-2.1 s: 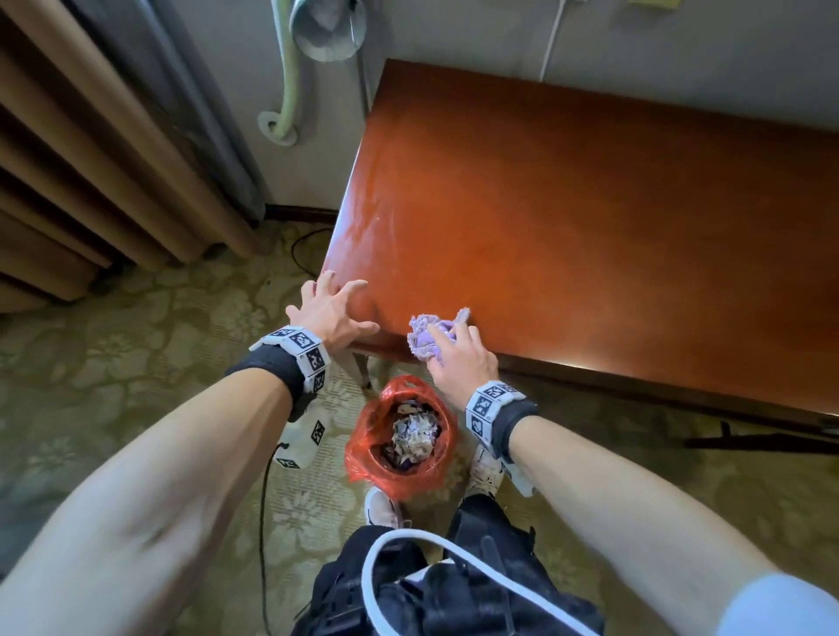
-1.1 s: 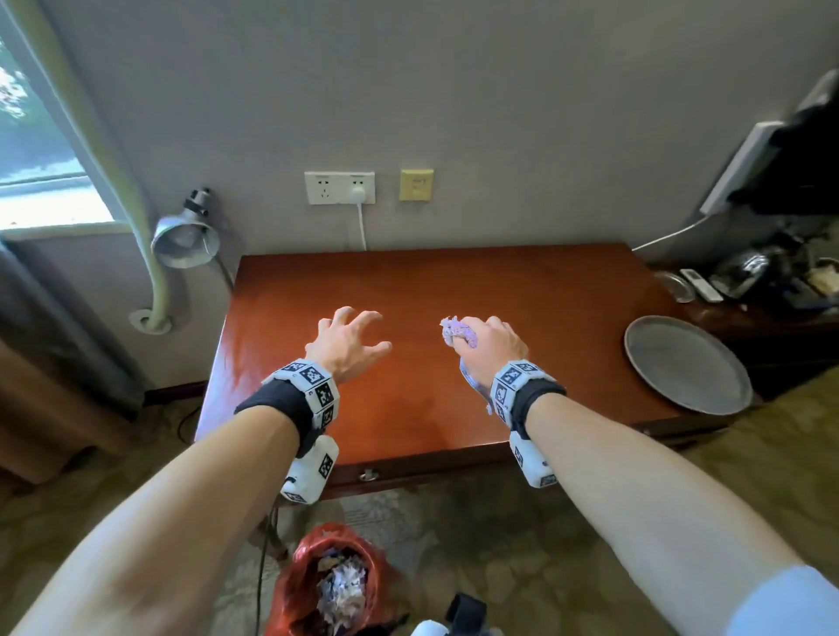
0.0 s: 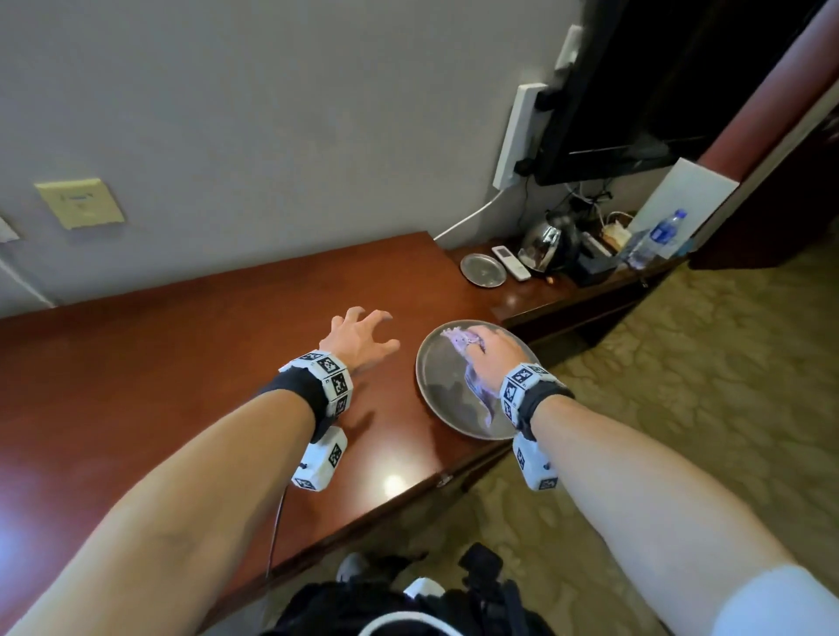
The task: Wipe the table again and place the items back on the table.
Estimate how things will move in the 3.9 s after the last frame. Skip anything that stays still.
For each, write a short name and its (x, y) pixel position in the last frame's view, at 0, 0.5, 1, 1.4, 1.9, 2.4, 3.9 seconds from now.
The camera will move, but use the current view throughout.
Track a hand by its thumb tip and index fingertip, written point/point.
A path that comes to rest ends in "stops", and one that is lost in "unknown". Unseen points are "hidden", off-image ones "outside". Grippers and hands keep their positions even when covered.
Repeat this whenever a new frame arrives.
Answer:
left hand: (398, 341)/(391, 317) (426, 327)/(415, 308) (449, 345)/(426, 332) (422, 355)/(403, 340) (415, 338)/(399, 323) (486, 308)/(470, 294) (587, 244)/(571, 241)
right hand: (467, 335)/(464, 338) (481, 328)/(472, 305) (480, 336)/(470, 323) (471, 359)/(459, 343) (477, 328)/(477, 308) (545, 309)/(546, 299) (641, 257)/(640, 252)

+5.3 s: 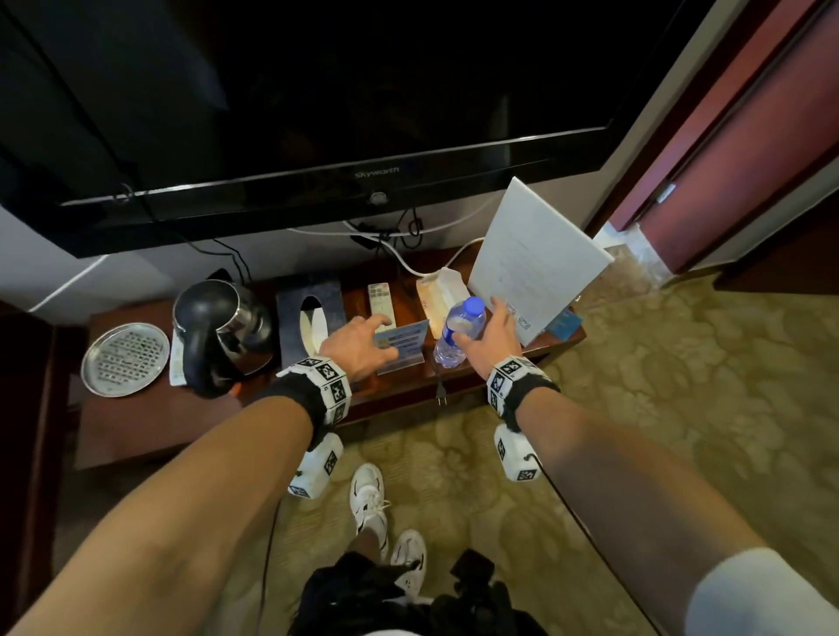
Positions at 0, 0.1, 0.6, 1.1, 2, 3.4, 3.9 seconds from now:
blue acrylic sign stand: (404, 346) (404, 346) (410, 342) (398, 325) (2, 495) outside outside
water bottle with blue cap: (458, 332) (459, 331) (457, 329) (467, 306) (122, 426) outside outside
left hand: (398, 350)/(389, 319) (406, 347)/(400, 318) (407, 319)/(409, 316) (395, 297)/(398, 292) outside outside outside
right hand: (457, 336)/(494, 299) (456, 328)/(485, 297) (448, 321)/(466, 305) (461, 294)/(477, 271) (41, 442)/(84, 358) outside outside

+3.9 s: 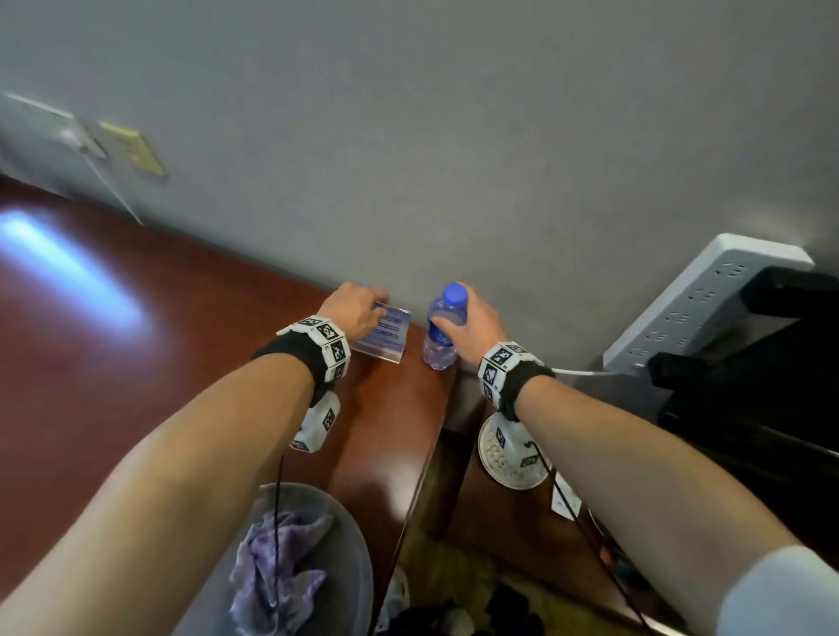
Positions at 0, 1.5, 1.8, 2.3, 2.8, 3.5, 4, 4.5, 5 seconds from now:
steel electric kettle: (656, 515) (656, 515) (656, 515) (656, 515) (656, 515) (667, 516) (673, 516) (688, 528) (699, 593)
black tissue box: (730, 564) (730, 564) (730, 564) (730, 564) (730, 564) (730, 564) (727, 573) (745, 587) outside
left hand: (380, 305)/(382, 303) (404, 301)/(400, 284) (429, 359)/(423, 339) (600, 530)/(582, 485) (666, 552)/(650, 508) (687, 575)/(640, 539) (683, 571)/(643, 538) (692, 581)/(653, 546) outside/(644, 600)
right hand: (434, 317)/(448, 294) (466, 341)/(496, 313) (513, 395)/(529, 367) (689, 569)/(699, 531) (744, 596)/(766, 568) (766, 619)/(797, 604) (743, 598)/(779, 586) (763, 612)/(790, 606) outside

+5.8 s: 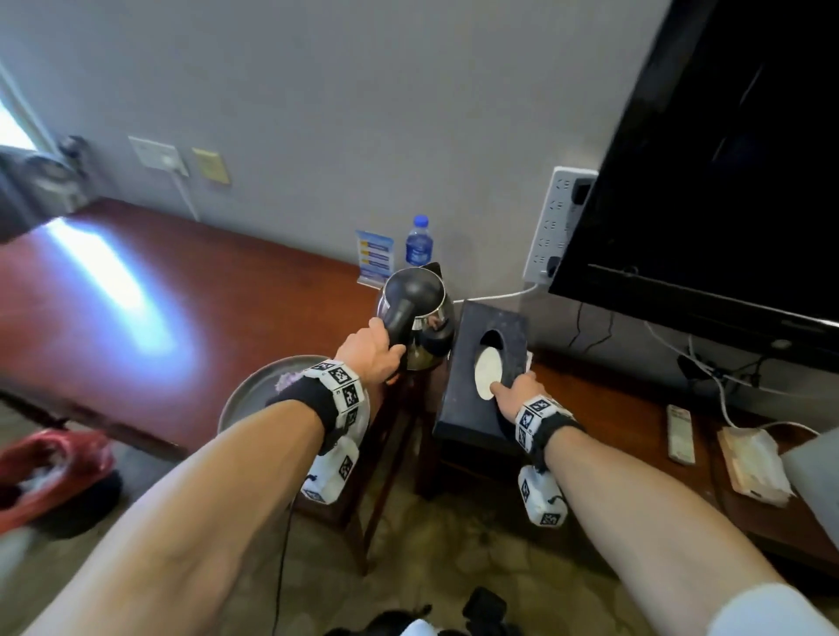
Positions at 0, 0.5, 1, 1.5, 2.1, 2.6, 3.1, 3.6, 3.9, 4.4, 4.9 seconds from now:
steel electric kettle: (416, 316) (281, 276) (241, 255) (236, 236) (255, 239) stops
black tissue box: (484, 374) (340, 333) (295, 296) (274, 273) (293, 279) stops
left hand: (402, 345)/(379, 339) (252, 295)/(235, 289) (213, 267)/(198, 263) (206, 236)/(199, 233) (221, 236)/(214, 234) (222, 235)/(212, 227) (246, 210)/(251, 200) (342, 281)/(348, 271) (428, 361)/(436, 342) (602, 439)/(604, 413) (714, 424)/(706, 406)
right hand: (494, 383)/(530, 380) (350, 339)/(392, 338) (302, 301)/(337, 301) (276, 277)/(309, 280) (291, 284)/(316, 288) (292, 277)/(319, 280) (301, 262)/(316, 263) (394, 332)/(415, 333) (491, 436)/(517, 435) (669, 539)/(700, 541) (782, 520)/(805, 528)

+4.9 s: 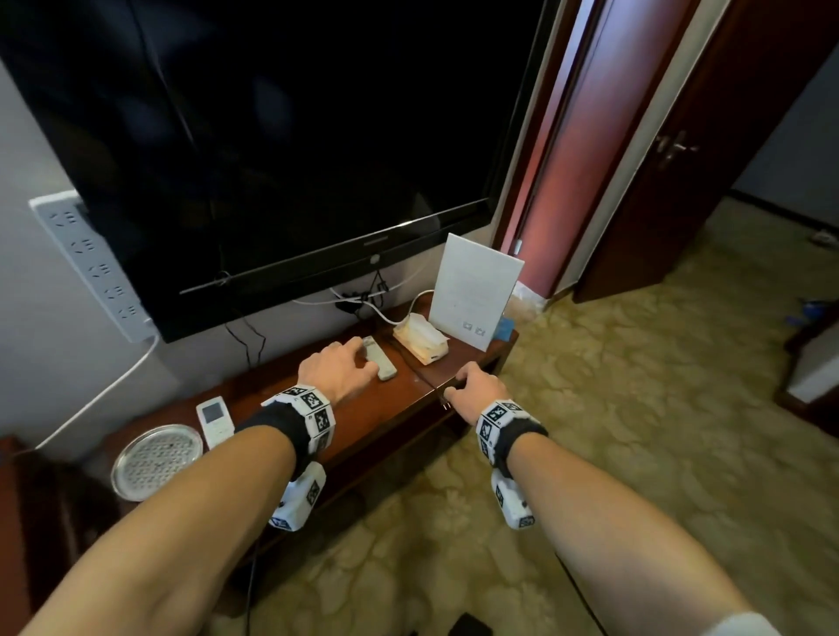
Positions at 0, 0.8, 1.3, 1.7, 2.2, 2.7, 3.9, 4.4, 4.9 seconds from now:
gray TV remote: (379, 358) (379, 358) (379, 358) (375, 354) (370, 354) (362, 344) outside outside outside
orange soft tissue pack: (421, 338) (421, 338) (421, 338) (415, 336) (415, 337) (417, 328) (117, 565) outside outside
left hand: (374, 358)/(363, 346) (399, 347)/(383, 348) (388, 352)/(370, 346) (391, 356)/(368, 341) (390, 366)/(365, 346) (385, 358)/(358, 335) outside outside outside
right hand: (445, 388)/(456, 379) (455, 350)/(458, 333) (424, 352)/(429, 327) (415, 357)/(421, 327) (417, 357)/(421, 330) (418, 348)/(425, 316) (107, 622)/(124, 521) outside outside

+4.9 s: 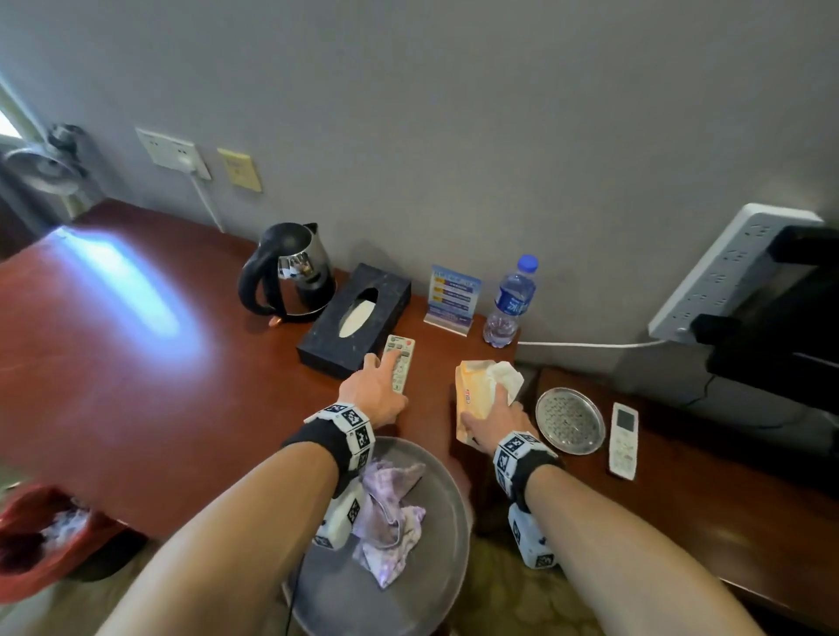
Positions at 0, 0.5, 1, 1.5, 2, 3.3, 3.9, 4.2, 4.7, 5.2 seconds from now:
orange soft tissue pack: (485, 396) (474, 386) (470, 375) (462, 375) (467, 381) stops
left hand: (403, 398)/(395, 347) (401, 385)/(407, 344) (408, 384)/(412, 345) (410, 381)/(408, 345) (467, 381)/(464, 354) (626, 484)/(601, 452) (584, 444)/(567, 412) (574, 445)/(560, 408) (586, 458)/(573, 404) (592, 457)/(575, 398)
right hand: (465, 412)/(500, 383) (450, 395)/(491, 380) (441, 384)/(486, 374) (439, 383)/(486, 373) (526, 427)/(557, 421) (719, 536)/(738, 517) (629, 463)/(639, 441) (608, 460)/(614, 431) (620, 459)/(624, 439) (616, 454)/(636, 426)

